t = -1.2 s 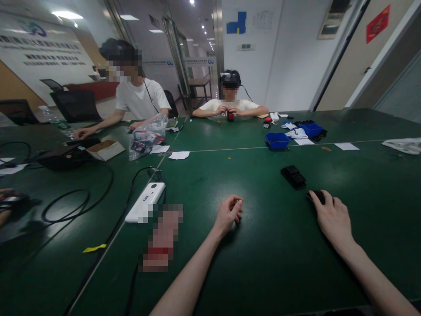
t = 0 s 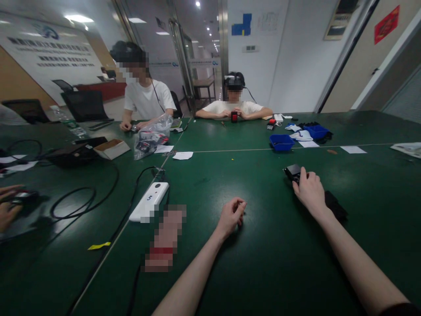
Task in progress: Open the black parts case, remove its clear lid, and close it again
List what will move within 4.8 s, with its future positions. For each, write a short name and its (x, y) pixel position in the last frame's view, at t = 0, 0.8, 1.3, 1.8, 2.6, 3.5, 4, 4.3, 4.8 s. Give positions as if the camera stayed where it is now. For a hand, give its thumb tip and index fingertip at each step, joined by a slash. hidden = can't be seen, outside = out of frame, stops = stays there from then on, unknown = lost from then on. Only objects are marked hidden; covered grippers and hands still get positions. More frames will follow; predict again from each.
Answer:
black parts case: (294, 175) (244, 216) (247, 220) stops
clear plastic lid: (288, 176) (288, 176) (288, 176) (278, 186) (264, 199) (252, 210) (253, 212) stops
left hand: (246, 204)/(247, 206) (237, 197)/(238, 198) (241, 201)/(242, 202) (241, 201)/(242, 201) (241, 201)/(242, 202) (241, 201)/(242, 202) (242, 200)/(242, 202) (240, 199)/(242, 203) (244, 203)/(242, 201)
right hand: (291, 179)/(300, 167) (250, 209)/(244, 207) (275, 192)/(273, 186) (271, 197)/(271, 190) (262, 205)/(256, 196) (248, 212)/(250, 195) (249, 214)/(245, 196) stops

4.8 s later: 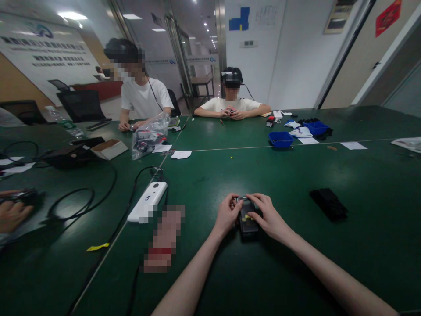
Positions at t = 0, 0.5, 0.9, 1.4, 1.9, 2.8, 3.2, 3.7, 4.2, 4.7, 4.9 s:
black parts case: (329, 204) (329, 204) (329, 204) (329, 204) (329, 204) (325, 185) (287, 196) (252, 223) stops
black parts case: (248, 218) (246, 214) (256, 198) (295, 176) stops
clear plastic lid: hidden hidden hidden hidden hidden (322, 202) (322, 202) (322, 202) (310, 198) (300, 196) (283, 197)
clear plastic lid: (248, 215) (246, 212) (256, 197) hidden hidden hidden hidden hidden hidden hidden hidden
left hand: (243, 202)/(241, 199) (242, 200)/(238, 197) (243, 199)/(238, 193) (245, 203)/(246, 207) (246, 203)/(247, 208) (246, 204)/(246, 208) (246, 203)/(247, 207) (245, 202)/(244, 206) stops
right hand: (250, 212)/(245, 197) (249, 208)/(243, 200) (259, 198)/(255, 181) (298, 182)/(289, 173) (296, 184)/(291, 174) (314, 180)/(324, 171) (288, 182)/(281, 182) (255, 205)/(249, 205) (297, 189)/(299, 186) (298, 198)/(300, 194) (283, 201)/(281, 193)

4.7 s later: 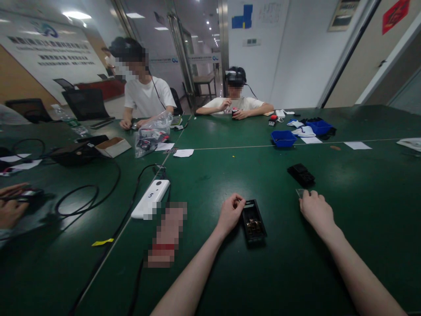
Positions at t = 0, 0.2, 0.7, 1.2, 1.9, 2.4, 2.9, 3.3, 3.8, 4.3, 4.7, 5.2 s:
black parts case: (253, 222) (254, 222) (252, 222) (253, 224) (251, 221) (251, 221) (251, 222) (251, 221) (251, 219) (250, 215) (252, 211) (309, 193)
clear plastic lid: (302, 195) (285, 196) (264, 198) (254, 206) (251, 213) (251, 214) (251, 217) (250, 218) (251, 217) (250, 214) (251, 211) (301, 196)
left hand: (246, 200)/(243, 205) (246, 201)/(244, 205) (246, 200)/(245, 204) (247, 202)/(245, 204) (244, 200)/(243, 204) (243, 200)/(243, 204) (243, 200)/(243, 204) (241, 197)/(243, 203) (246, 201)/(243, 202) (244, 200)/(241, 198) (247, 201)/(241, 197) (247, 199)/(245, 203)
right hand: (300, 198)/(302, 193) (285, 201)/(283, 192) (263, 195)/(256, 181) (254, 205)/(257, 189) (249, 214)/(249, 195) (249, 215)/(248, 197) (251, 215)/(248, 198) (250, 216)/(247, 200) (250, 214)/(248, 194) (248, 213)/(246, 199) (249, 207)/(249, 189) (304, 200)/(302, 182)

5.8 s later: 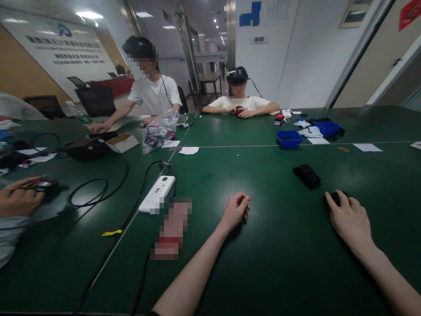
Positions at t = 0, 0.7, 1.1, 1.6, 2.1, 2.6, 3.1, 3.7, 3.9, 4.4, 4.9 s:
black parts case: (339, 201) (347, 207) stops
black parts case: (307, 176) (304, 173) (306, 175) (305, 173) (308, 171) (302, 174) (304, 176) (263, 199) (256, 208) (255, 217) (255, 217)
left hand: (250, 197)/(250, 203) (250, 198)/(251, 203) (250, 198)/(251, 203) (249, 198)/(251, 203) (249, 198)/(251, 203) (250, 199)/(251, 203) (250, 199)/(251, 204) (246, 195)/(248, 193) (246, 195)/(245, 193) (247, 197)/(247, 200) (248, 198)/(248, 200)
right hand: (332, 210)/(327, 192) (297, 181)/(306, 168) (302, 180)/(308, 170) (305, 175)/(310, 167) (307, 173)/(311, 163) (306, 173)/(307, 167) (307, 174)/(309, 168) (269, 191)/(262, 192) (260, 198)/(254, 201) (266, 197)/(261, 196) (290, 184)/(298, 176)

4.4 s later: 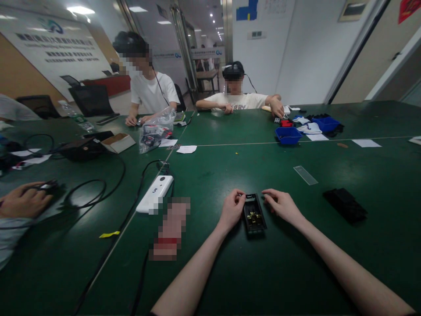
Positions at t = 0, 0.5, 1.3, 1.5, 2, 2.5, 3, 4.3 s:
black parts case: (254, 216) (255, 216) (254, 216) (254, 216) (255, 217) (254, 217) (254, 217) (251, 206)
clear plastic lid: (305, 175) (300, 173) (267, 191) (267, 193) (260, 205) (258, 207) (257, 209) (253, 204)
left hand: (246, 195)/(246, 198) (247, 196)/(247, 198) (247, 196)/(246, 199) (247, 195)/(246, 199) (247, 196)/(246, 198) (248, 196)/(246, 198) (247, 196)/(246, 198) (245, 193)/(240, 190)
right hand: (265, 195)/(260, 194) (289, 182)/(297, 174) (269, 196)/(266, 189) (269, 196)/(263, 185) (256, 202)/(258, 187) (253, 204)/(254, 191) (253, 206)/(251, 193) (252, 206)/(248, 187)

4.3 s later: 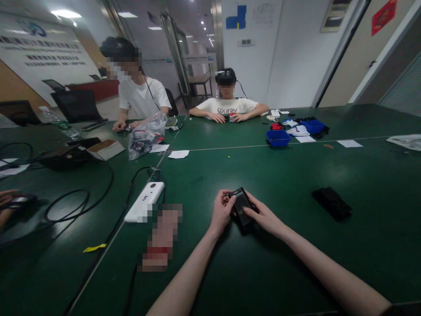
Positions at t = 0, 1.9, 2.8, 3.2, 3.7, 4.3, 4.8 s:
black parts case: (332, 203) hidden (248, 213) (245, 217) (246, 221) stops
black parts case: (243, 210) (295, 174) stops
clear plastic lid: hidden hidden (322, 199) (322, 199) (322, 199) (298, 198) (280, 196)
left hand: (237, 196)/(233, 194) (241, 200)/(242, 203) (241, 201)/(243, 198) (239, 198)/(238, 199) (241, 200)/(240, 203) stops

